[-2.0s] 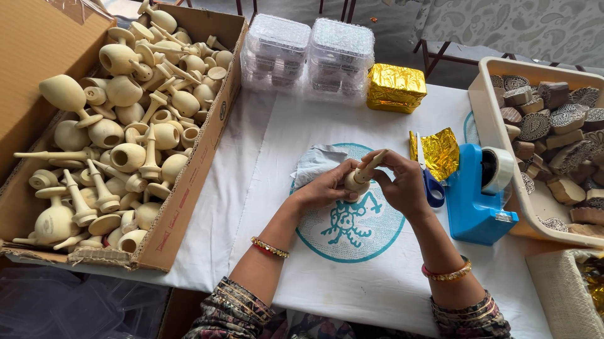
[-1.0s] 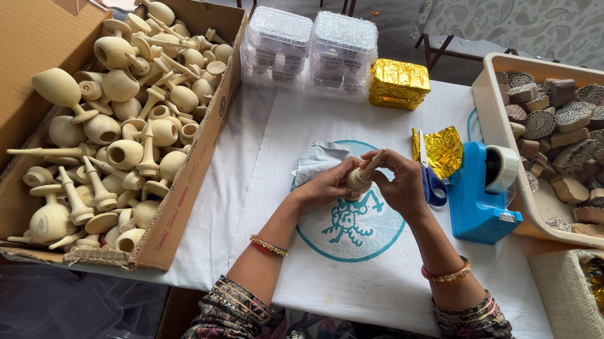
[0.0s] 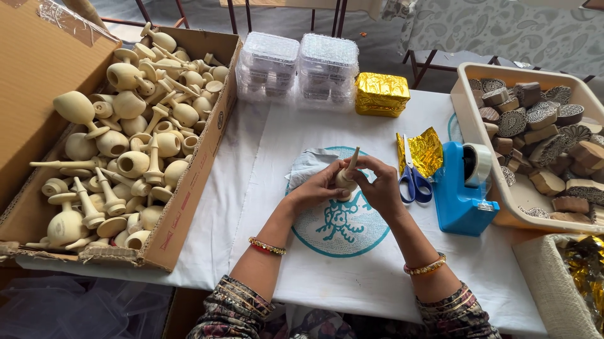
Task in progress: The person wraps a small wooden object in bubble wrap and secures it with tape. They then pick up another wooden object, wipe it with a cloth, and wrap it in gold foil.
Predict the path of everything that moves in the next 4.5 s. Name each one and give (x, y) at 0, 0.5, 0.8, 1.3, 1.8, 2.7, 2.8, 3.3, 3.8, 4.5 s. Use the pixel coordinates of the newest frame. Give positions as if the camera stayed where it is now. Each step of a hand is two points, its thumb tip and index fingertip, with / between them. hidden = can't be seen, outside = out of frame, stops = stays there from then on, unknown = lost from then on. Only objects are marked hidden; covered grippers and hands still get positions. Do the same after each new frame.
wooden bottle with pointed stopper: (346, 178) (346, 177) (346, 179) (345, 179) (345, 181) (319, 149) (326, 149) (360, 185) (355, 188) (345, 185)
gold foil sheet with silver back: (423, 153) (423, 153) (423, 153) (423, 153) (415, 156) (385, 185) (378, 186) (375, 191) (363, 188) (364, 182)
left hand: (350, 194)/(354, 168) (347, 181)/(350, 160) (346, 183)/(348, 158) (345, 198)/(352, 158) (339, 203)/(353, 159) (323, 151)/(321, 138) (331, 155)/(328, 139) (364, 202)/(363, 178) (346, 187)/(359, 164) (330, 168)/(332, 165)
right hand: (348, 173)/(346, 164) (346, 185)/(347, 165) (340, 194)/(344, 172) (398, 152)/(407, 138) (433, 146)/(430, 136) (338, 192)/(336, 172) (327, 203)/(327, 179) (316, 226)/(316, 212) (361, 193)/(357, 179) (342, 200)/(343, 175)

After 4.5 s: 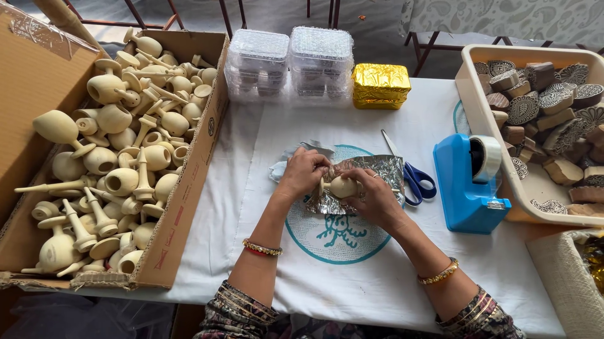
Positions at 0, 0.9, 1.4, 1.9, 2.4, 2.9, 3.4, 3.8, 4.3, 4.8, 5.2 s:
wooden bottle with pointed stopper: (343, 187) (345, 189) (346, 186) (349, 180) (349, 179) (350, 181) (353, 184) (352, 183) (351, 184) (351, 186) (362, 178)
gold foil sheet with silver back: (363, 184) (355, 184) (353, 185) (357, 185) (356, 185) (353, 186) (355, 185) (363, 184) (358, 186) (356, 199) (364, 200)
left hand: (327, 170)/(329, 167) (342, 184)/(344, 179) (344, 184)/(345, 178) (344, 186)/(345, 174) (345, 183)/(344, 173) (346, 183)/(347, 174) (349, 176)/(349, 175) (346, 173)/(345, 174) (334, 191)/(332, 179) (326, 217)/(337, 201) (340, 207)/(351, 199)
right hand: (341, 203)/(341, 177) (351, 195)/(353, 188) (348, 193)/(356, 182) (362, 181)/(361, 176) (361, 182)/(363, 178) (361, 180)/(362, 181) (366, 175)/(366, 172) (348, 197)/(346, 181) (345, 198)/(346, 165) (348, 200)/(348, 178) (356, 191)/(362, 170)

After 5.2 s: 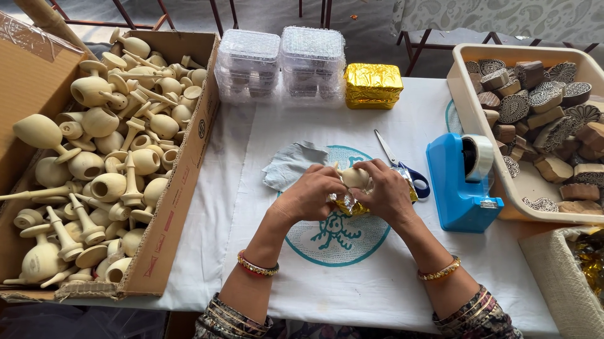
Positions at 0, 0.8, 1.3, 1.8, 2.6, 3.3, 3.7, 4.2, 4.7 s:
wooden bottle with pointed stopper: (356, 178) (362, 175) (366, 174) (367, 177) (360, 189) stops
gold foil sheet with silver back: (359, 201) (363, 215) (366, 194) (361, 171) (360, 174) (360, 175) (359, 172) (359, 173) (359, 181)
left hand: (335, 208)/(345, 199) (347, 243)/(356, 201) (350, 212)/(355, 193) (357, 205)/(357, 199) (352, 193)/(347, 190) (352, 182)/(350, 184) (352, 179)/(349, 182) (355, 196)/(353, 179) (348, 194)/(347, 179)
right hand: (350, 192)/(356, 170) (358, 186)/(362, 164) (359, 191)/(363, 168) (361, 190)/(366, 167) (366, 184)/(360, 182) (368, 192)/(366, 179) (357, 202)/(355, 189) (357, 192)/(356, 179) (358, 202)/(356, 181)

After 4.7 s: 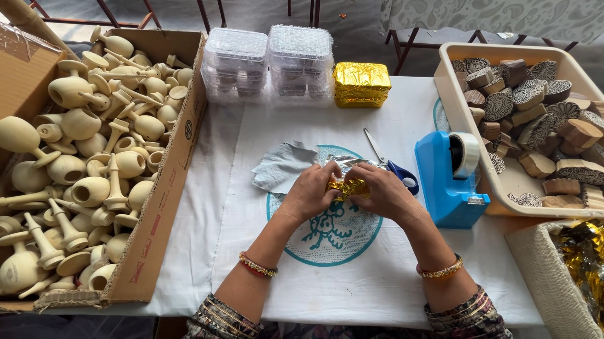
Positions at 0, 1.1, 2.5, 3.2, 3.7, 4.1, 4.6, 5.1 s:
wooden bottle with pointed stopper: (350, 186) (348, 190) (357, 185) (352, 148) (361, 158) (366, 164) stops
gold foil sheet with silver back: (350, 179) (348, 190) (357, 185) (349, 153) (359, 162) stops
left hand: (339, 191)/(338, 176) (343, 174)/(342, 171) (350, 198)/(349, 181) (344, 169)/(335, 155) (350, 175)/(348, 160) (357, 182)/(355, 154) stops
right hand: (349, 199)/(347, 179) (354, 203)/(350, 179) (353, 196)/(357, 179) (393, 150)/(403, 135) (359, 179)/(359, 157) (351, 180)/(363, 155) (356, 179)/(379, 151) (357, 178)/(373, 156)

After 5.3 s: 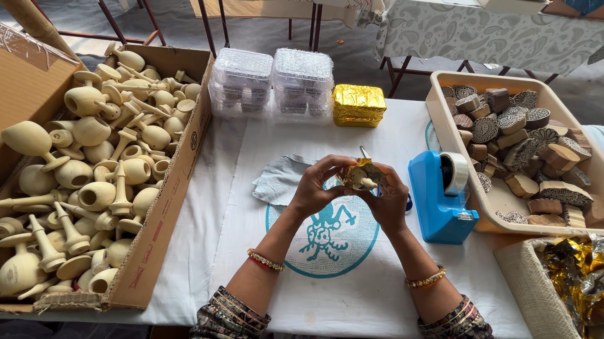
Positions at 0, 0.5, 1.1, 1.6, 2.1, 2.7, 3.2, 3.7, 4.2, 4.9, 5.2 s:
wooden bottle with pointed stopper: (362, 178) (362, 178) (353, 170) (343, 166) (334, 164) (331, 164) (349, 178) (355, 178) (352, 177) (351, 179) (351, 182)
gold foil sheet with silver back: (359, 176) (357, 177) (352, 174) (342, 170) (334, 169) (331, 166) (348, 181) (353, 181) (351, 181) (349, 183) (350, 186)
piece of clear tape: hidden hidden hidden hidden (456, 200) (451, 190) (359, 173) (359, 172) hidden hidden hidden
left hand: (355, 194)/(355, 164) (355, 197)/(355, 164) (351, 190)/(350, 167) (346, 182)/(342, 166) (333, 172)/(335, 166) (320, 158)/(332, 164) (348, 197)/(347, 176) (353, 199)/(350, 181) (351, 198)/(348, 180) (349, 196)/(345, 170) (347, 199)/(352, 174)
right hand: (353, 189)/(368, 166) (349, 193)/(360, 167) (350, 193)/(363, 160) (403, 169)/(409, 158) (462, 191)/(474, 173) (449, 193)/(472, 172) (354, 185)/(358, 159) (352, 184)/(367, 153) (352, 187)/(378, 145) (363, 175)/(359, 170) (364, 172)/(357, 172)

